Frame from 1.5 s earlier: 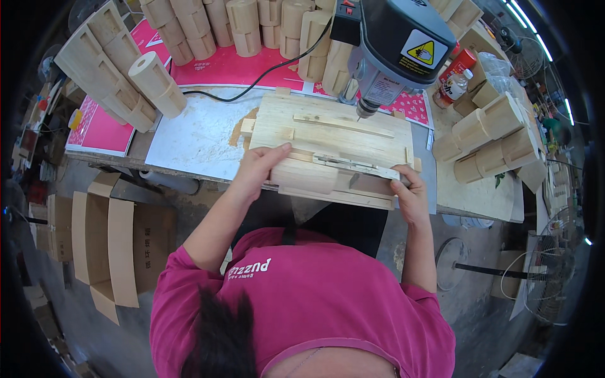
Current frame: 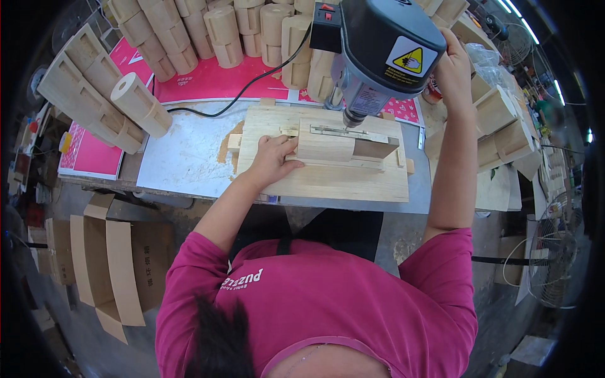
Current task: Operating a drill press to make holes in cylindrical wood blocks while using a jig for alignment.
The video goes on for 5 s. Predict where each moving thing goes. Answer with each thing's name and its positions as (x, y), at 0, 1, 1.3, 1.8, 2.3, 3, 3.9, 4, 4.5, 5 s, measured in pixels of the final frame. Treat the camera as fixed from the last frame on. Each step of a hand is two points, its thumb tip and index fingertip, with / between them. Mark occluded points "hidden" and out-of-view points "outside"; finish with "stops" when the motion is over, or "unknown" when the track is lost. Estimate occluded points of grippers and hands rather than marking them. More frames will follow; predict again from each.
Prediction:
wooden jig with metal guide strip: (371, 149) (371, 150) (385, 151) (379, 151) (382, 150) (369, 191) (361, 200) (358, 197) (365, 182) (367, 148)
grooved cylindrical wood block: (326, 144) (326, 146) (344, 145) (343, 145) (340, 144) (318, 179) (279, 186) (295, 188) (322, 173) (326, 142)
drill press feed handle: hidden (428, 98) (419, 107) (405, 120) (422, 91) hidden hidden hidden hidden hidden
left hand: (300, 167)/(300, 143) (301, 168)/(300, 145) (318, 167)/(317, 145) (317, 167)/(319, 144) (316, 167)/(315, 146) (292, 195)/(284, 179) (252, 159)/(261, 170) (270, 163)/(277, 173) (299, 195)/(297, 163) (304, 166)/(301, 141)
right hand: (437, 34)/(428, 30) (439, 87)/(437, 99) (425, 30)/(429, 30) (400, 145)/(396, 140) (440, 79)/(434, 77) (382, 184)/(381, 175) (386, 198)/(387, 187) (378, 195)/(379, 183) (374, 184)/(382, 170) (373, 149)/(381, 132)

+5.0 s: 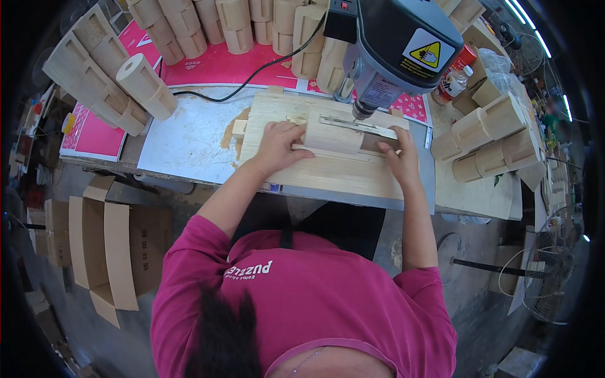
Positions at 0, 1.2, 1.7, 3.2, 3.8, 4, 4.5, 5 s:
wooden jig with metal guide strip: (374, 143) (374, 144) (394, 147) (393, 148) (361, 206) (346, 213) (364, 190) (360, 191)
grooved cylindrical wood block: (334, 133) (332, 134) (353, 138) (352, 137) (247, 173) (225, 165) (226, 142) (144, 82)
left hand: (310, 157)/(309, 131) (306, 157)/(303, 135) (328, 158)/(326, 136) (330, 157)/(328, 136) (221, 175)/(218, 171) (190, 152)/(200, 157) (185, 142)/(209, 139) (134, 82)/(122, 84)
right hand: (380, 144)/(389, 128) (399, 137)/(398, 128) (451, 25)/(447, 30) (448, 54)/(438, 47) (374, 188)/(371, 187) (360, 197)/(362, 199) (391, 191)/(394, 181) (388, 191)/(390, 183)

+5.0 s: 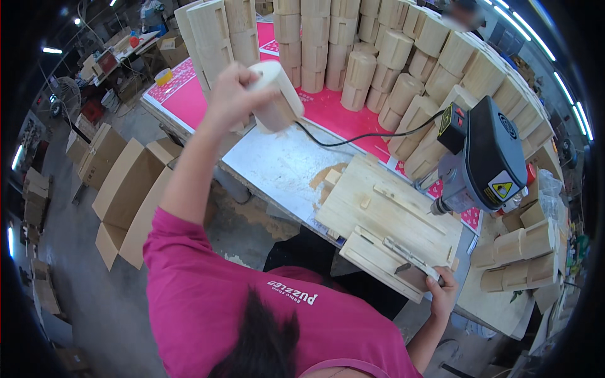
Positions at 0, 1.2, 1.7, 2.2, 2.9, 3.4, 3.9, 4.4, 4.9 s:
wooden jig with metal guide strip: (405, 270) (405, 269) (405, 268) (402, 271) (410, 260) (410, 261) (412, 262) (427, 259) (434, 235)
grooved cylindrical wood block: (274, 95) (252, 40) (257, 54) stops
grooved cylindrical wood block: (360, 70) (360, 70) (359, 69) (356, 72) (356, 227) (362, 233) (379, 241) (399, 236) (404, 215)
left hand: (272, 93)/(257, 86) (280, 37)/(264, 17) (364, 78)/(338, 59) (367, 82)/(343, 63) (341, 240)/(371, 210) (348, 244)/(378, 216) (359, 244)/(354, 200) (370, 251)/(378, 222) (375, 225)/(384, 204)
right hand: (427, 278)/(431, 272) (427, 280)/(431, 274) (425, 281)/(431, 274) (420, 285)/(427, 277) (423, 264)/(430, 257) (423, 265)/(429, 258) (425, 267)/(436, 257) (434, 262)/(444, 256) (441, 238)/(447, 234)

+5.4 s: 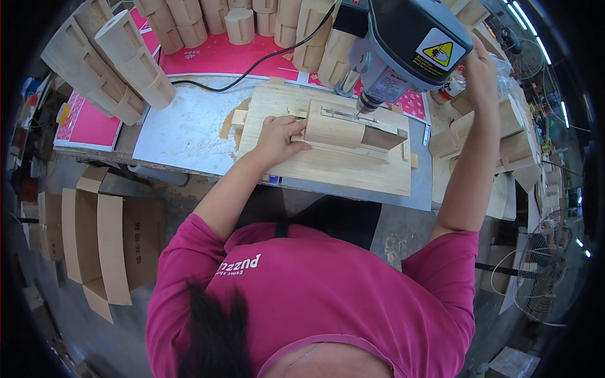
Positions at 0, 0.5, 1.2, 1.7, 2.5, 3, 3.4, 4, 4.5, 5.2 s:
wooden jig with metal guide strip: (378, 139) (377, 138) (394, 143) (393, 143) (393, 143) (377, 176) (348, 205) (354, 192) (367, 177) (373, 139)
grooved cylindrical wood block: (335, 127) (332, 127) (353, 131) (351, 132) (351, 130) (333, 159) (256, 165) (252, 170) (326, 165) (333, 128)
left hand: (307, 149)/(309, 126) (305, 150)/(307, 126) (323, 151)/(325, 129) (323, 152)/(325, 130) (327, 152)/(326, 130) (306, 175)/(301, 157) (237, 159)/(236, 163) (224, 144)/(228, 156) (304, 176)/(302, 154) (308, 149)/(308, 122)
right hand: (469, 40)/(462, 33) (430, 129)/(424, 124) (458, 30)/(453, 39) (432, 123)/(425, 120) (458, 27)/(449, 32) (387, 170)/(391, 158) (356, 186)/(350, 192) (376, 190)/(379, 176) (376, 176)/(380, 164) (378, 139)/(386, 124)

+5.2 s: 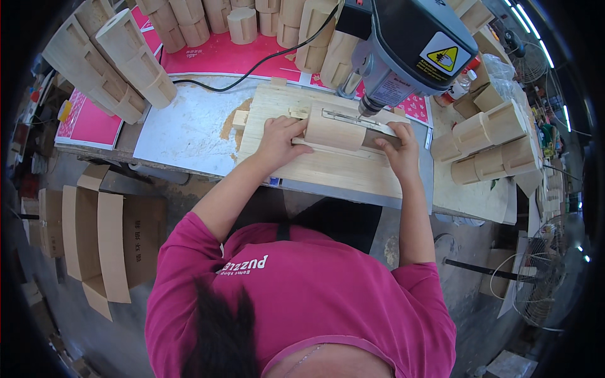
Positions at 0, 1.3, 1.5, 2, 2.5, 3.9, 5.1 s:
wooden jig with metal guide strip: (376, 141) (378, 141) (378, 141) (396, 145) (393, 145) (366, 212) (373, 187)
grooved cylindrical wood block: (336, 129) (336, 130) (334, 130) (354, 133) (354, 134) (249, 164) (297, 161)
left hand: (310, 150)/(311, 122) (307, 150)/(310, 128) (307, 151)/(308, 126) (326, 154)/(328, 130) (325, 154)/(328, 129) (230, 159)/(229, 156) (283, 133)/(282, 146)
right hand: (381, 141)/(389, 126) (404, 139)/(403, 130) (434, 131)/(429, 123) (471, 47)/(464, 47) (418, 142)/(411, 133) (376, 193)/(375, 194) (388, 189)/(392, 174)

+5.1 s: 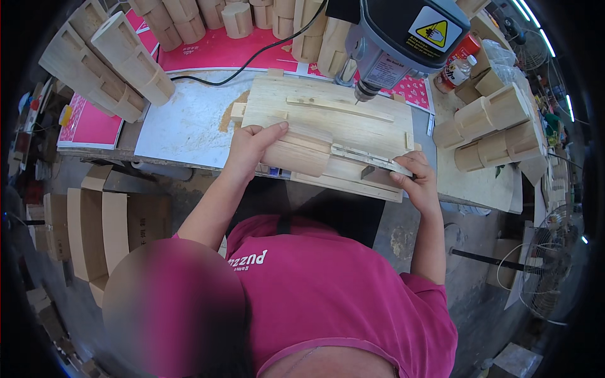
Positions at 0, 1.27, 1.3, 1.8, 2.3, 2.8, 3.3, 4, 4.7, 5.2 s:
wooden jig with metal guide strip: (375, 176) (382, 130) (382, 131) (383, 131) (379, 129) (380, 129) (379, 129) (382, 129) (397, 133) (396, 132)
grooved cylindrical wood block: (297, 151) (340, 120) (341, 120) (339, 120) (334, 118) (335, 119) (334, 120) (338, 119) (355, 122) (354, 122)
left hand: (281, 123)/(281, 137) (313, 143)/(312, 117) (313, 143)/(312, 118) (310, 141)/(312, 119) (307, 140)/(307, 120) (308, 141)/(306, 119) (307, 141)/(307, 118) (314, 142)/(312, 121) (328, 143)/(327, 122) (327, 143)/(326, 121)
right hand: (390, 178)/(394, 162) (391, 132)/(405, 124) (391, 132)/(405, 123) (479, 22)/(473, 15) (502, 55)/(481, 47) (466, 24)/(457, 20) (452, 97)/(445, 98) (463, 54)/(461, 57) (435, 118)/(426, 113) (441, 107)/(436, 101)

